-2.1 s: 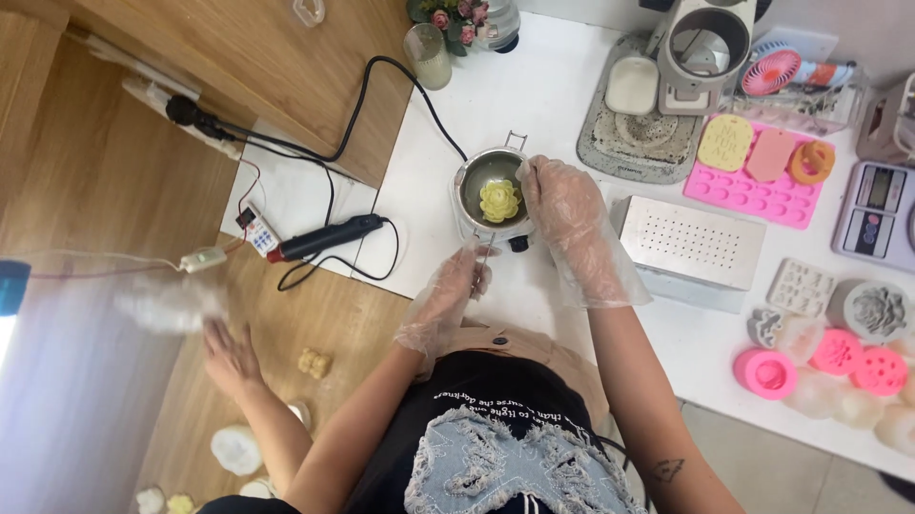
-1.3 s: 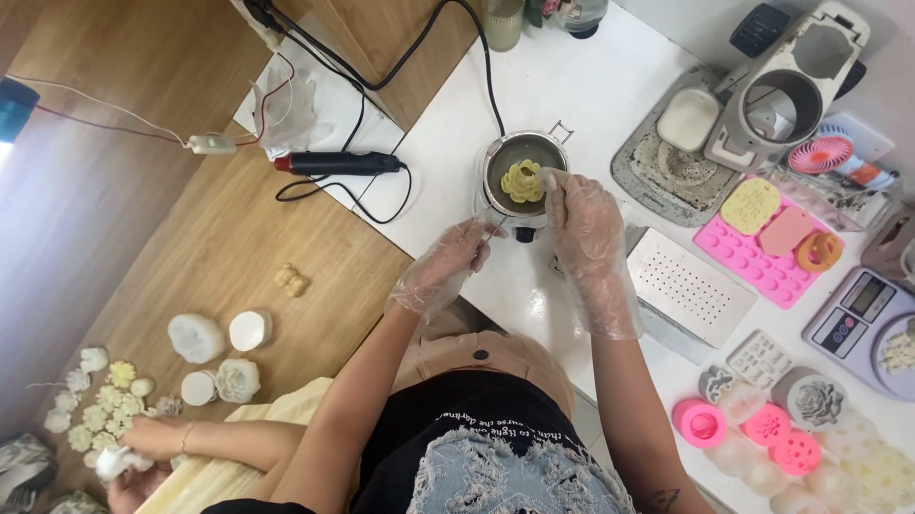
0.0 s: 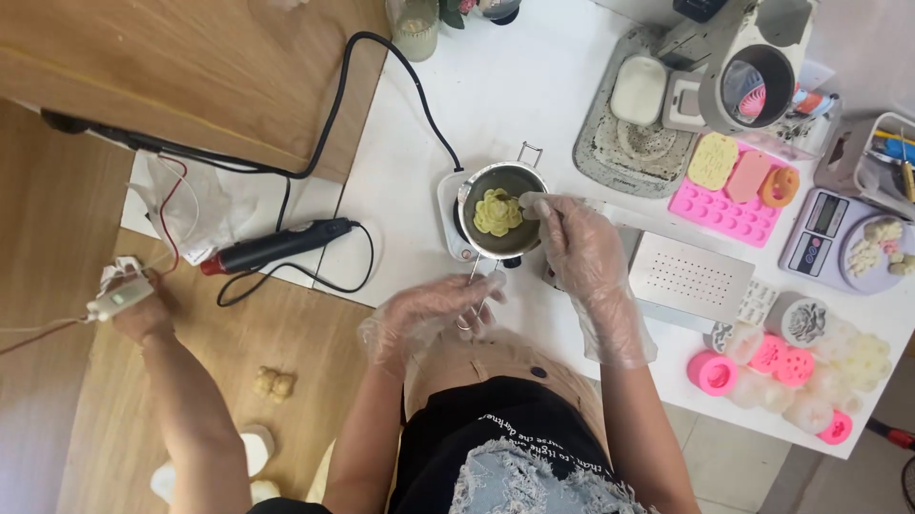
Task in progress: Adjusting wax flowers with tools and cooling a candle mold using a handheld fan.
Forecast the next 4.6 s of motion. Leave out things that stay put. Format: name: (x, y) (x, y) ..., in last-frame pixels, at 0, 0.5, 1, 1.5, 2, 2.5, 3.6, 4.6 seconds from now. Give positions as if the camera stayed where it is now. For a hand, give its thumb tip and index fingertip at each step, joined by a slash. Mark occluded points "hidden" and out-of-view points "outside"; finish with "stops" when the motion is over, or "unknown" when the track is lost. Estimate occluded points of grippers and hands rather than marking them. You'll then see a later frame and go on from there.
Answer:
thin wooden stirring spoon: (536, 210) (534, 200) (531, 190) (518, 214) (526, 219) (526, 227) (468, 225) (485, 219)
yellow wax flower: (496, 213) (493, 191) (498, 187) (478, 207) (480, 210) (482, 212) (472, 206) (484, 201)
left hand: (499, 281)/(498, 300) (484, 261)/(488, 293) (458, 260)/(457, 277) (443, 252)/(456, 286) (450, 251)/(470, 266) (469, 274)/(459, 243) (453, 249)/(465, 285) (460, 273)/(462, 276)
right hand: (539, 208)/(532, 199) (529, 192)/(524, 185) (555, 202)/(555, 191) (543, 232)/(534, 216) (568, 231)/(552, 223) (549, 230)/(543, 219) (488, 240)/(488, 235) (502, 215)/(496, 224)

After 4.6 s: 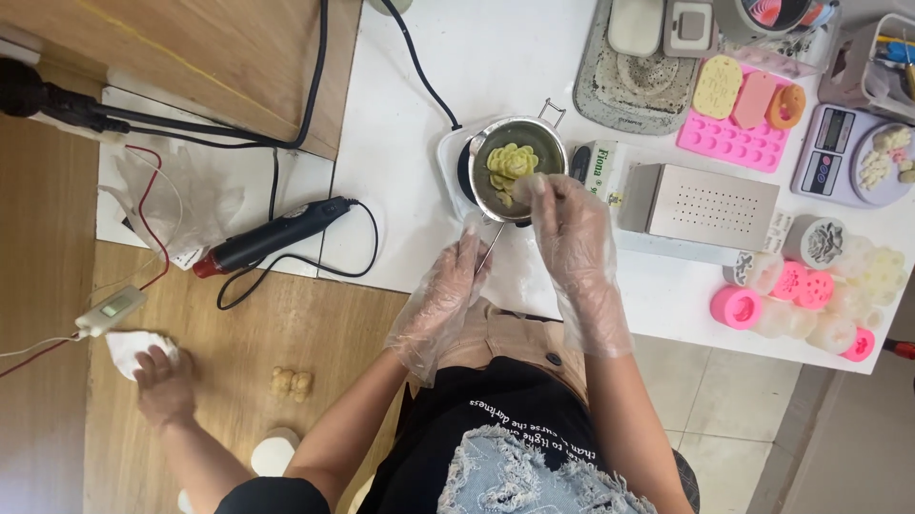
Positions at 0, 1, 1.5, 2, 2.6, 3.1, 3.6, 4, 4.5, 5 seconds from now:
thin wooden stirring spoon: (515, 186) (532, 186) (532, 184) (521, 186) (517, 182) (518, 174) (521, 165) (520, 176) stops
left hand: (478, 246)/(477, 248) (482, 261)/(476, 228) (477, 265)/(482, 239) (483, 262)/(477, 226) (484, 259)/(474, 222) (471, 230)/(482, 262) (478, 255)/(474, 220) (463, 226)/(468, 240) (481, 250)/(475, 210) (464, 218)/(473, 258)
right hand: (535, 178)/(526, 189) (563, 178)/(559, 187) (552, 173)/(550, 178) (542, 168)/(539, 179) (539, 168)/(539, 176) (550, 156)/(541, 172) (545, 146)/(536, 166) (537, 145)/(533, 167) (543, 141)/(538, 165) (555, 139)/(546, 166)

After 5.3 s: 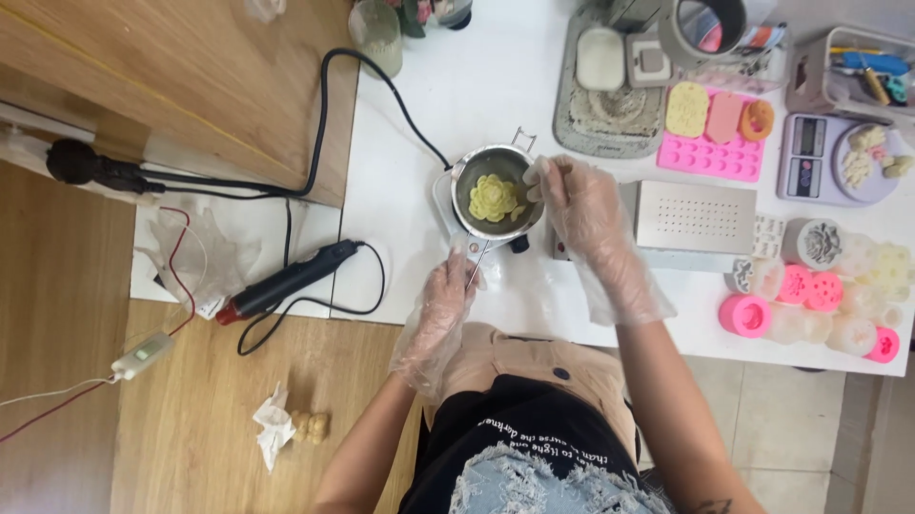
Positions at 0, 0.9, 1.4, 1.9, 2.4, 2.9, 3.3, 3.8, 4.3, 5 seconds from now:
small steel melting pot with wire handle: (496, 191) (489, 191) (516, 200) stops
thin wooden stirring spoon: (526, 191) (517, 222) (517, 222) (517, 222) (517, 222) (517, 222) (517, 222) (517, 222) (517, 222) (561, 205)
left hand: (473, 276)/(467, 248) (434, 248)/(461, 278) unknown
right hand: (537, 165)/(534, 178) (592, 208)/(596, 190) (716, 208)/(707, 186) (855, 249)/(844, 233) outside outside/(878, 252) outside/(857, 274) (831, 345)/(843, 341) (603, 357)/(594, 342) (566, 187)/(565, 179)

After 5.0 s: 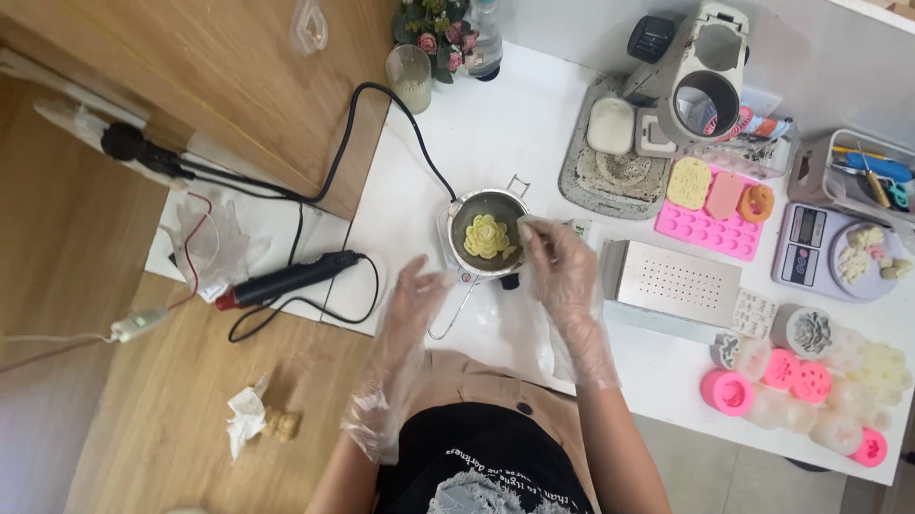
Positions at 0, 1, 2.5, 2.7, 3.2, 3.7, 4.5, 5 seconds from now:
thin wooden stirring spoon: (516, 250) (490, 236) hidden hidden hidden hidden hidden (503, 232)
yellow wax flower: (486, 236) (473, 240) (466, 244) (465, 243) (466, 247) (460, 240) (469, 236) (472, 221)
left hand: (447, 276)/(420, 255) (467, 297)/(468, 292) (434, 276)/(424, 275) (419, 269)/(415, 267) (419, 270)/(412, 265) (420, 267)/(415, 265) (424, 268)/(437, 286) (439, 262)/(453, 289)
right hand: (521, 234)/(522, 227) (493, 238)/(494, 221) (483, 227)/(476, 229) (485, 229)/(475, 232) (477, 222)/(472, 225) (468, 225)/(465, 224) (513, 229)/(508, 221) (523, 221)/(517, 219)

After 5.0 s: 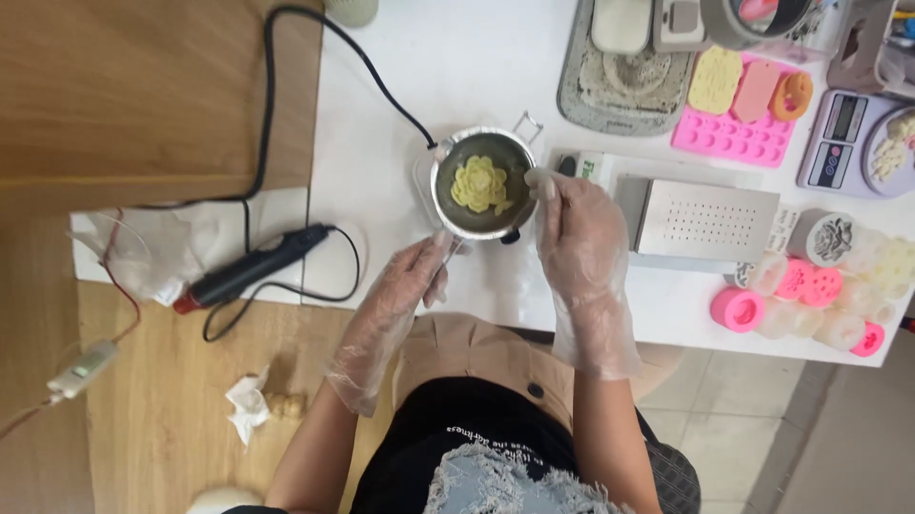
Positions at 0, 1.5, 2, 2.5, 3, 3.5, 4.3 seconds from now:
thin wooden stirring spoon: (520, 197) (503, 197) (500, 193) (502, 192) (503, 193) (500, 196) (496, 207)
yellow wax flower: (478, 184) (464, 188) stops
left hand: (446, 239)/(466, 259) (445, 235)/(471, 254) (444, 234)/(469, 252) (448, 235)/(470, 252) (447, 237)/(470, 253) (448, 235)/(473, 249) (448, 237)/(468, 241)
right hand: (547, 181)/(537, 176) (529, 192)/(523, 192) (523, 187)/(526, 184) (526, 189)/(528, 188) (533, 185)/(530, 189) (529, 189)/(527, 193) (518, 195)/(518, 198)

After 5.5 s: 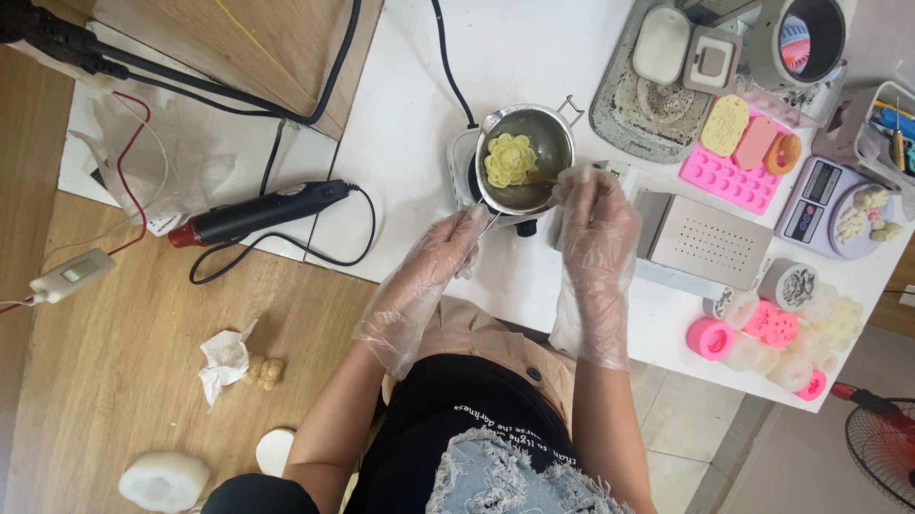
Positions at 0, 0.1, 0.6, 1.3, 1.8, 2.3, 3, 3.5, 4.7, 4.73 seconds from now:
yellow wax flower: (510, 160) (509, 161) (511, 162) (509, 158) (519, 159) (521, 158) (520, 170) (523, 180) stops
right hand: (582, 173)/(571, 180) (592, 167)/(576, 175) (576, 168)/(560, 172) (564, 168)/(554, 170) (568, 152)/(553, 160) (565, 147)/(556, 158) (562, 151)/(551, 165) (566, 157)/(553, 171) (583, 167)/(571, 178) (582, 167)/(569, 177)

